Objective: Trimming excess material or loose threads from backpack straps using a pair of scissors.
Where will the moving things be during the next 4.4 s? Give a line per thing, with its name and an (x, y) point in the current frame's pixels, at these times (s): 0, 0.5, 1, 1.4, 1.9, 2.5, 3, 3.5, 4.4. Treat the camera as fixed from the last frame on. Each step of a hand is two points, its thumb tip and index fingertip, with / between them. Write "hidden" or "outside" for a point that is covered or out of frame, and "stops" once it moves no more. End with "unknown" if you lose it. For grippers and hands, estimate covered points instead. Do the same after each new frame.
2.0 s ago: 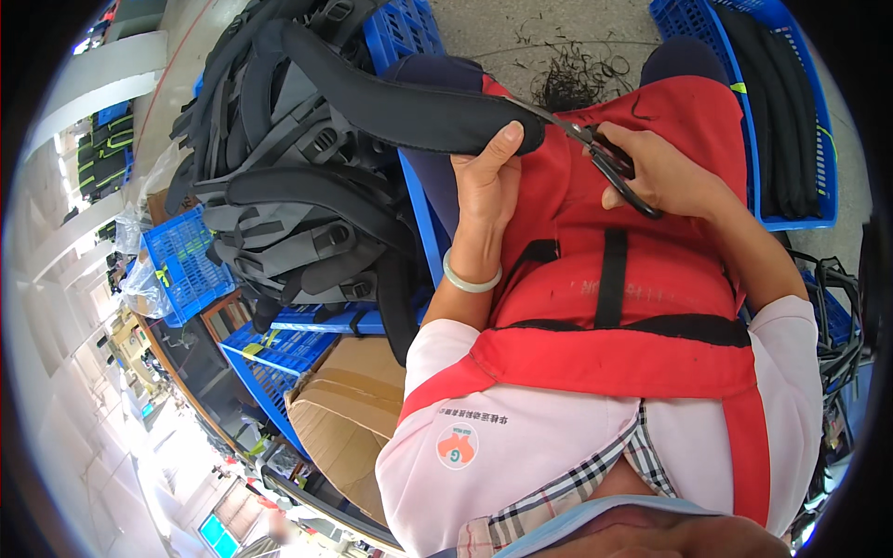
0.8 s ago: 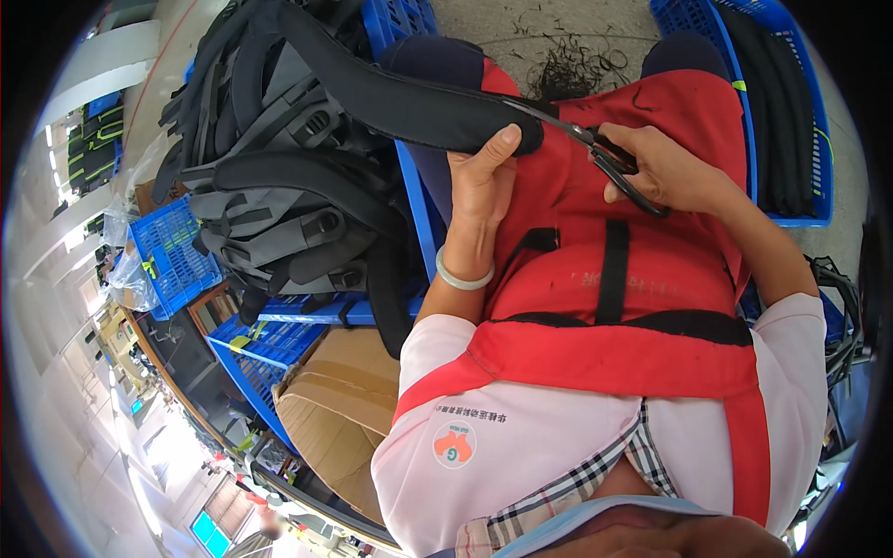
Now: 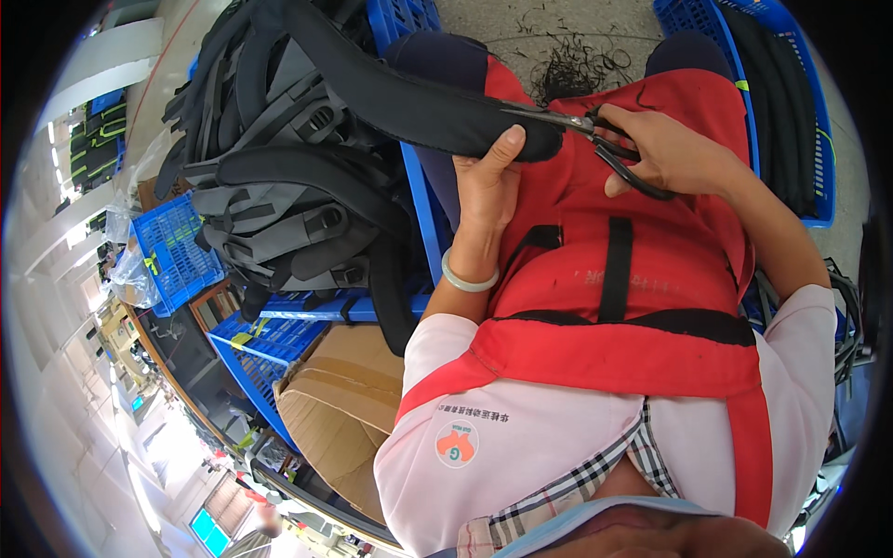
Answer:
black-handled scissors: (585, 126) (581, 126) (575, 124) (578, 130) (570, 123) (599, 137) (586, 133) (571, 127) (592, 109)
black padded backpack strap: (391, 100) (393, 97) (397, 85) (410, 87) (406, 84) (414, 85) (415, 84) (410, 92) (422, 76)
right hand: (609, 193)/(612, 135) (608, 181)/(620, 154) (598, 197)/(597, 125) (614, 205)/(603, 125) (597, 166)/(598, 138) (622, 208)/(616, 138) (603, 178)/(600, 132) (595, 190)/(596, 127) (586, 148)/(591, 128)

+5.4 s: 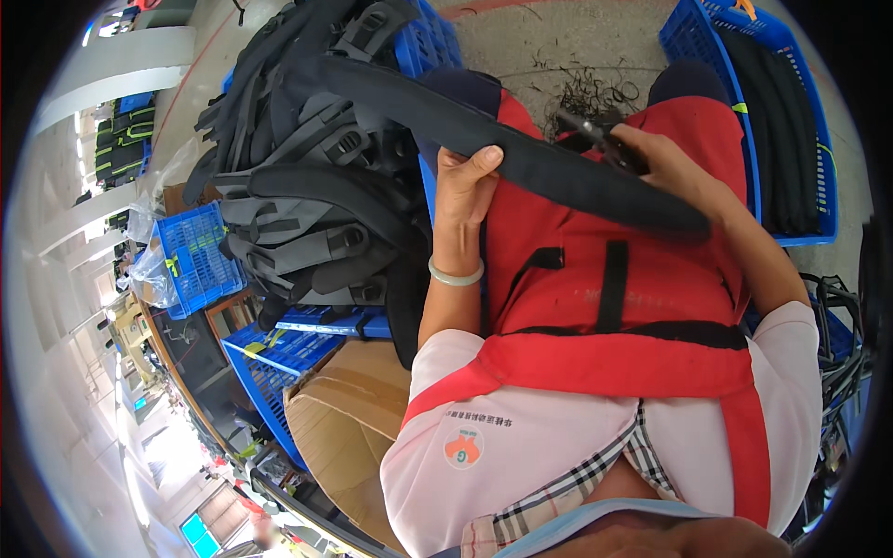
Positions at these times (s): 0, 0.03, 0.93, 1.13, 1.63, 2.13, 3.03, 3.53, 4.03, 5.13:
black-handled scissors: (597, 134) (592, 140) (576, 146) (569, 148) (566, 147) (562, 146) (566, 143) (561, 145) (546, 138) (536, 129)
black padded backpack strap: (486, 139) (485, 140) (496, 141) (494, 143) (491, 142) (492, 143) (497, 144) (496, 148) (501, 156) (511, 159)
left hand: (494, 154)/(484, 125) (496, 154)/(486, 125) (519, 160)/(507, 136) (521, 161)/(505, 138) (514, 158)/(505, 139) (505, 151)/(495, 130) (510, 157)/(503, 130) (507, 156)/(496, 134) (497, 150)/(485, 126) (472, 137)/(461, 116)
right hand: (614, 175)/(608, 147) (611, 186)/(604, 154) (607, 195)/(596, 140) (595, 189)/(590, 145) (588, 184)/(586, 147) (590, 189)/(580, 142) (600, 191)/(589, 133) (583, 179)/(582, 152) (578, 186)/(568, 135) (567, 176)/(560, 131)

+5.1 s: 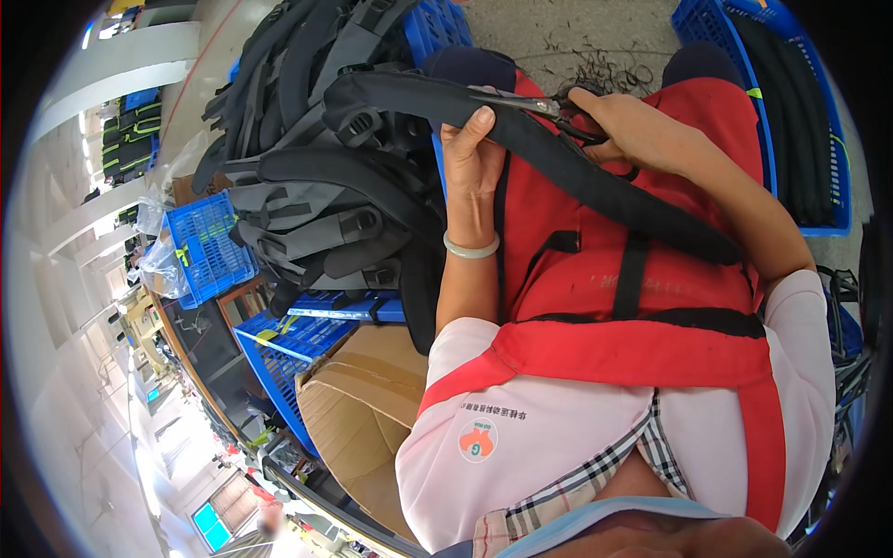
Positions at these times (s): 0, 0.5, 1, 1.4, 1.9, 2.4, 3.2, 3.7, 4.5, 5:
black-handled scissors: (553, 107) (561, 108) (554, 104) (553, 101) (558, 107) (556, 101) (553, 121) stops
black padded backpack strap: (527, 137) (533, 139) (535, 139) (537, 136) (538, 139) (536, 137) (523, 142) (522, 149) (516, 154) (523, 154)
left hand: (488, 114)/(476, 93) (497, 116)/(484, 95) (496, 115)/(483, 98) (505, 114)/(492, 98) (492, 117)/(477, 94) (496, 113)/(482, 98) (490, 132)/(483, 108) (472, 129)/(463, 104) (478, 134)/(466, 113) (500, 137)/(479, 113)
right hand: (585, 155)/(577, 109) (598, 159)/(585, 103) (585, 146)/(579, 116) (591, 153)/(576, 104) (602, 167)/(584, 116) (594, 138)/(589, 120) (590, 195)/(577, 112) (587, 176)/(585, 121) (588, 189)/(579, 120) (597, 198)/(579, 111)

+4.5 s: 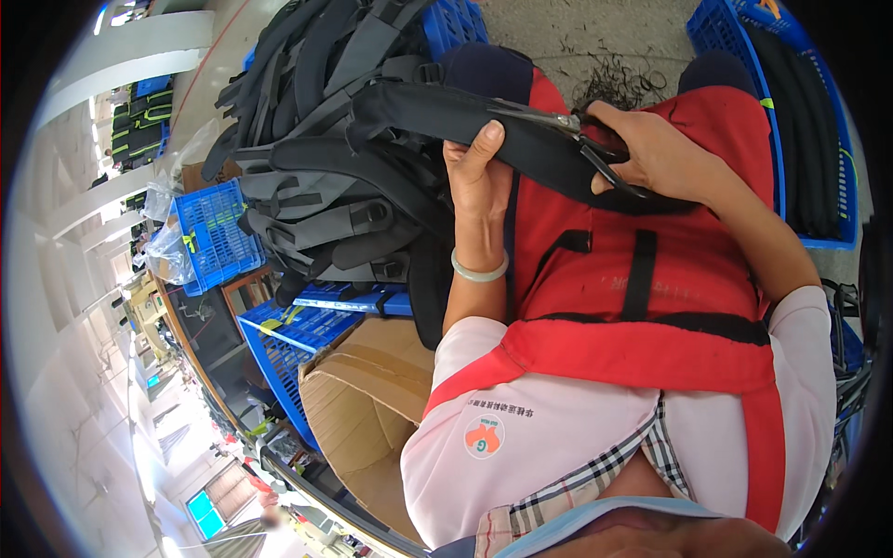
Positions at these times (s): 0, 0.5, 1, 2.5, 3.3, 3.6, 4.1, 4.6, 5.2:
black-handled scissors: (571, 124) (572, 124) (574, 129) (557, 123) (566, 121) (561, 123) (550, 117) (530, 119) (603, 98)
black padded backpack strap: (533, 151) (540, 151) (542, 153) (528, 151) (534, 152) (532, 151) (522, 146) (514, 151) (538, 143)
left hand: (496, 129)/(484, 108) (518, 133)/(497, 109) (517, 138)/(496, 112) (487, 133)/(473, 114) (495, 129)/(481, 112) (498, 131)/(486, 114) (461, 121)/(447, 97) (471, 129)/(457, 108) (557, 154)/(545, 128)
right hand: (602, 190)/(595, 121) (611, 198)/(596, 112) (601, 192)/(595, 117) (576, 178)/(585, 121) (600, 190)/(584, 113) (578, 181)/(591, 130) (564, 170)/(572, 124) (563, 187)/(562, 113) (598, 114)/(610, 111)

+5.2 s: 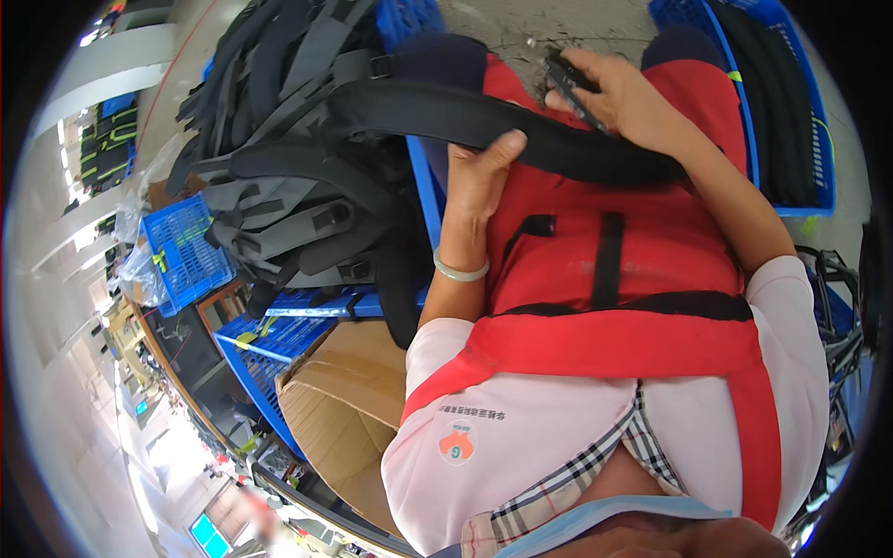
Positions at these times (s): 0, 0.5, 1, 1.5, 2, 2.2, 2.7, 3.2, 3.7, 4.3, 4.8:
black-handled scissors: (561, 75) (602, 80) (616, 59) (618, 52) (747, 34) (804, 96) (733, 74) (653, 14) (620, 32) (590, 16) (559, 31)
black padded backpack strap: (495, 126) (525, 120) (523, 69) (560, 53) (698, 28) (773, 43) (776, 80) (776, 80) hidden hidden hidden
black padded backpack strap: (339, 167) (339, 167) (339, 167) (339, 167) (339, 167) (339, 167) (339, 167) (339, 167) (310, 166) (308, 138) (362, 64)
left hand: (516, 135)/(502, 111) (518, 123)/(511, 97) (465, 35)/(477, 24) (574, 60)/(562, 39) (553, 22)/(558, 11) (568, 48)/(577, 40) (578, 64)/(582, 55) (539, 58)/(542, 44) (354, 183)/(326, 192) (282, 145)/(279, 114) (485, 77)/(462, 51)
right hand: (557, 92)/(569, 89) (608, 118)/(627, 95) (620, 105)/(630, 91) (611, 88)/(622, 81) (713, 32)/(719, 45) (787, 68)/(784, 73) (717, 76)/(722, 89) (657, 33)/(665, 20) (641, 44)/(633, 24) (583, 48)/(587, 36) (538, 87)/(551, 69)

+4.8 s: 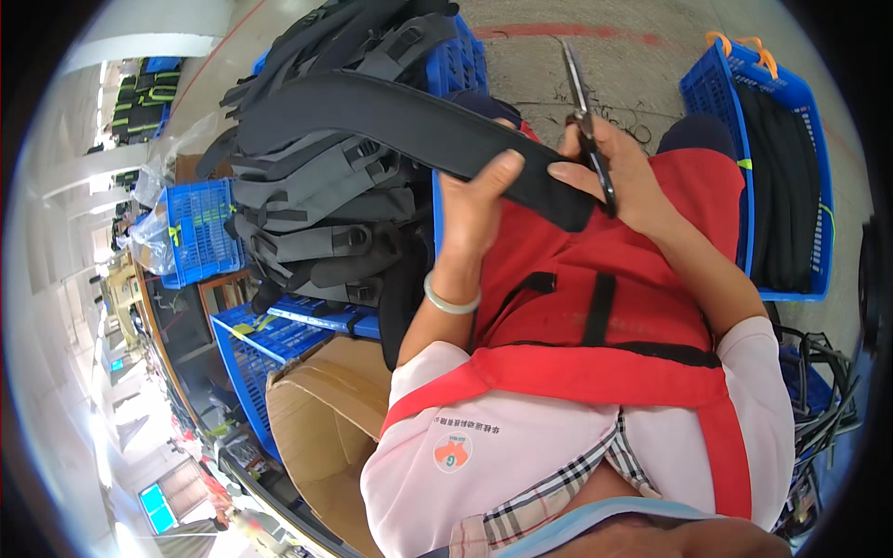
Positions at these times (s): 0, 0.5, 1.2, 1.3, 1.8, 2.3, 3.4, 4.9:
black-handled scissors: (585, 123) (569, 135) (594, 196) (590, 195) (580, 199) (574, 200) (569, 197) (556, 182)
black padded backpack strap: (412, 123) (429, 122) (422, 136) (427, 133) (435, 136) (434, 135) (450, 131) (463, 132)
left hand: (513, 156)/(498, 126) (530, 177)/(522, 159) (506, 178)/(494, 154) (515, 182)/(499, 156) (519, 191)/(507, 166) (527, 193)/(516, 174) (521, 188)/(514, 170) (504, 176)/(505, 154)
right hand: (556, 173)/(571, 156) (548, 183)/(563, 169) (604, 256)/(609, 197) (607, 262)/(605, 197) (595, 267)/(600, 205) (586, 270)/(593, 206) (572, 247)/(586, 203) (568, 235)/(564, 180)

